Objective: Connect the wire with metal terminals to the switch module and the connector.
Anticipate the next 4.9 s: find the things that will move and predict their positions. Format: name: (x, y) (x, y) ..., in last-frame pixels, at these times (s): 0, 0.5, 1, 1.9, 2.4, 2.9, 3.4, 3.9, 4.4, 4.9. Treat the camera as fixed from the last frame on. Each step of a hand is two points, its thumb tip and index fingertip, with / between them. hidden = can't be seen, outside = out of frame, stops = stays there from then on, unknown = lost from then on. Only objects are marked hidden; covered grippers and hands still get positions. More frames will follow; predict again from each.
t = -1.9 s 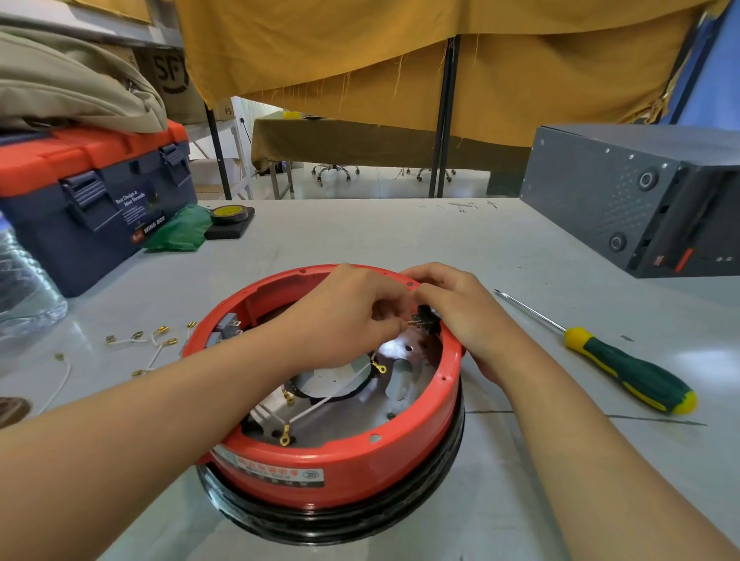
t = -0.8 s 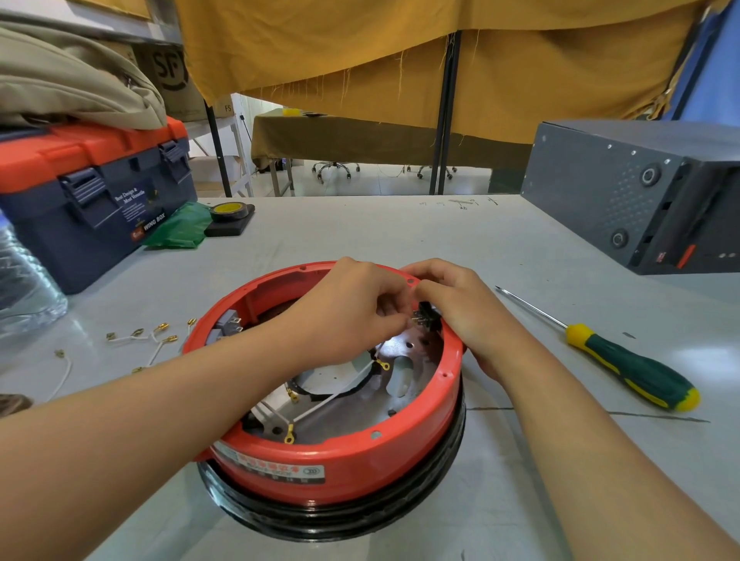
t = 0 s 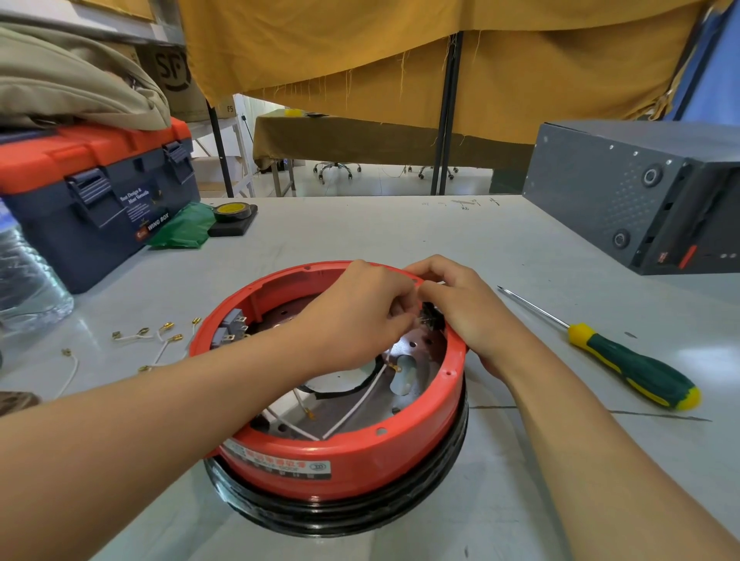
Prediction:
round red and black appliance base: (335, 394) (335, 394) (334, 394) (335, 394) (336, 394) (334, 394) (335, 394) (335, 390) (355, 385) (364, 384)
white wire with brass terminals: (363, 399) (372, 386) (345, 393) (359, 390) (370, 387) (372, 388) (370, 386) (385, 373) stops
left hand: (408, 311)/(411, 321) (405, 320)/(410, 324) (408, 311)/(410, 318) (409, 308)/(409, 317) (400, 316)/(410, 322) (404, 317)/(409, 326) (408, 314)/(408, 322) (350, 279)/(340, 286) (192, 318)/(204, 314) (210, 335)/(206, 343)

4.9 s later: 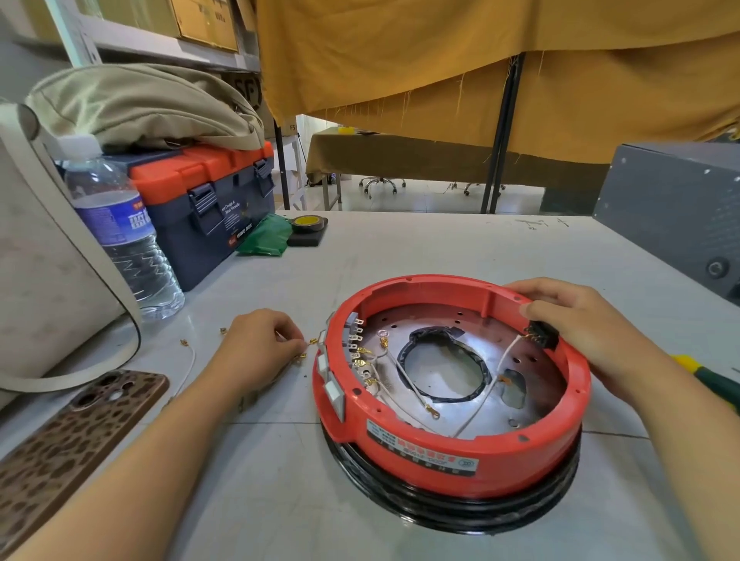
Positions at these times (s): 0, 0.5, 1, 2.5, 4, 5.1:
thin white wire with brass terminals: hidden hidden (280, 331) (279, 323) (295, 332) (298, 287)
left hand: (305, 337)/(303, 344) (302, 337)/(309, 341) (289, 321)/(292, 317) (269, 303)/(273, 295) (289, 319)/(290, 326) (295, 282)/(295, 279)

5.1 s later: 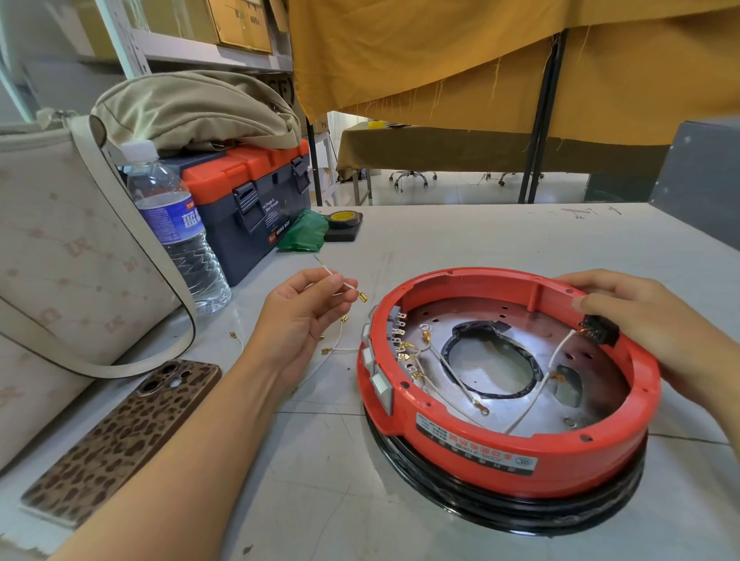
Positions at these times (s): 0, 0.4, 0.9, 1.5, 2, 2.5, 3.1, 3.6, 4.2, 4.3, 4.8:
round red and black appliance base: (508, 393) (507, 393) (509, 393) (509, 393) (507, 393) (506, 393) (495, 393) (486, 398) (480, 403) stops
short white wire with brass terminals: hidden hidden hidden hidden (325, 294) (317, 295) (373, 272) (531, 305) (556, 322) (557, 323) (565, 327)
left hand: (338, 277)/(339, 274) (338, 292)/(337, 292) (339, 323)/(341, 323) (339, 319)/(344, 325) (345, 293)/(345, 279) (342, 288)/(356, 282) (398, 279)/(407, 272) (539, 306)/(544, 309) (556, 322)/(553, 327) (561, 323)/(556, 328) (552, 325)/(555, 330)

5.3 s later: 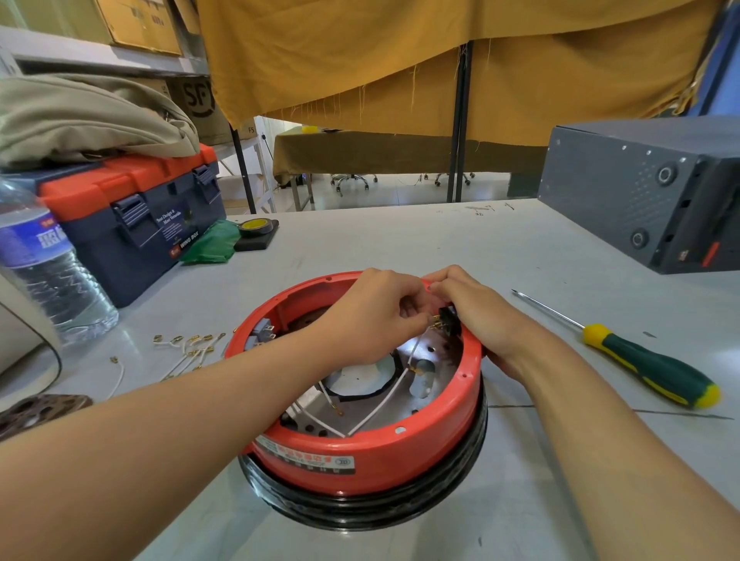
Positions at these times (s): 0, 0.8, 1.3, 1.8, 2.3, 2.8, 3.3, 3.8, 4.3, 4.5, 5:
round red and black appliance base: (358, 396) (358, 395) (358, 396) (360, 395) (373, 382) (391, 379) (394, 378) stops
short white wire with brass terminals: (423, 319) (423, 320) (420, 320) (411, 329) stops
bent white wire with brass terminals: hidden hidden hidden hidden hidden hidden (213, 350) (197, 323) (188, 334) (190, 340) (195, 353)
left hand: (422, 314)/(422, 320) (414, 315)/(425, 321) (418, 314)/(428, 323) (410, 305)/(422, 306) (244, 294)/(257, 291) (199, 346)/(211, 337) (203, 349)/(216, 349) (209, 337)/(211, 322) (203, 340)/(208, 321) (203, 357)/(216, 336) (199, 360)/(195, 365)
right hand: (431, 288)/(415, 292) (437, 287)/(417, 290) (435, 290)/(417, 291) (430, 291)/(410, 283) (442, 291)/(417, 268) (449, 292)/(422, 272) (451, 292)/(420, 276) stops

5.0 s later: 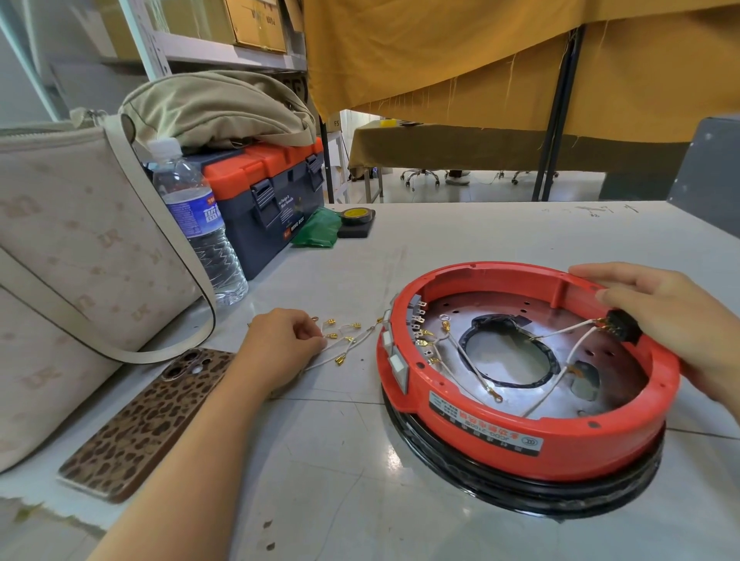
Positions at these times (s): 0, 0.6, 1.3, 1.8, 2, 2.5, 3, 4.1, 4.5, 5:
round red and black appliance base: (527, 382) (528, 382) (530, 382) (533, 382) (535, 383) (532, 383) (529, 383) (529, 382) (527, 382) (511, 381)
curved white wire with brass terminals: hidden hidden hidden hidden hidden (309, 328) (322, 311) (326, 332) (321, 325) (343, 299)
bent white wire with brass terminals: (320, 329) (323, 316) (332, 317) (332, 317) (332, 317) (332, 317) hidden hidden hidden hidden
left hand: (326, 336)/(323, 339) (316, 321)/(318, 320) (275, 325)/(298, 314) (295, 336)/(307, 331) (287, 333)/(303, 306) (294, 322)/(303, 321) (339, 302)/(350, 302) (351, 317)/(356, 311) (353, 315)/(356, 308) (369, 292)/(377, 289)

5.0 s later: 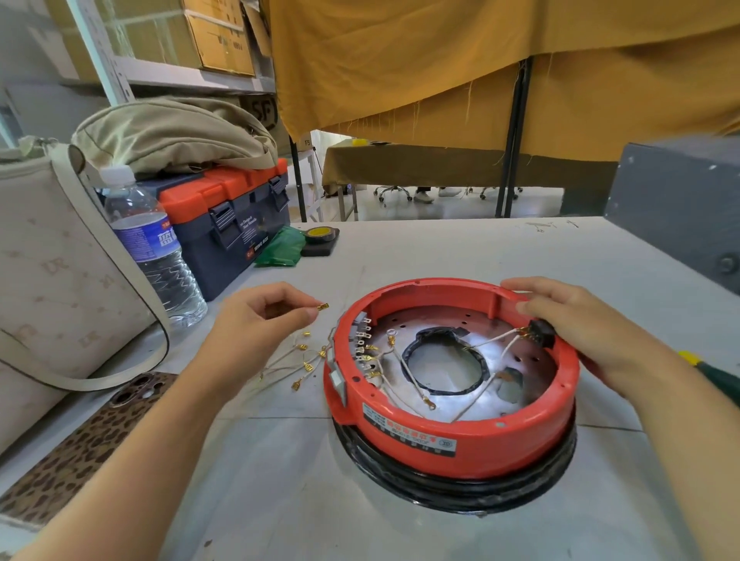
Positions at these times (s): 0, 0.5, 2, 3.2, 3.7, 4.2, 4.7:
round red and black appliance base: (453, 389) (444, 389) (434, 385) (433, 386) (432, 381) (442, 380) (460, 421)
curved white wire with brass terminals: (289, 318) (411, 308) (479, 348) (495, 342) (466, 349) stops
left hand: (315, 311)/(322, 308) (435, 311)/(445, 313) (499, 329)/(503, 334) (502, 328)/(508, 329) (420, 302)/(420, 288) (361, 330)/(353, 298) (408, 318)/(425, 294)
right hand: (516, 307)/(495, 287) (516, 311)/(491, 282) (510, 308)/(486, 283) (510, 303)/(487, 282) (509, 303)/(491, 280) (513, 294)/(503, 291) (511, 284)/(508, 300)

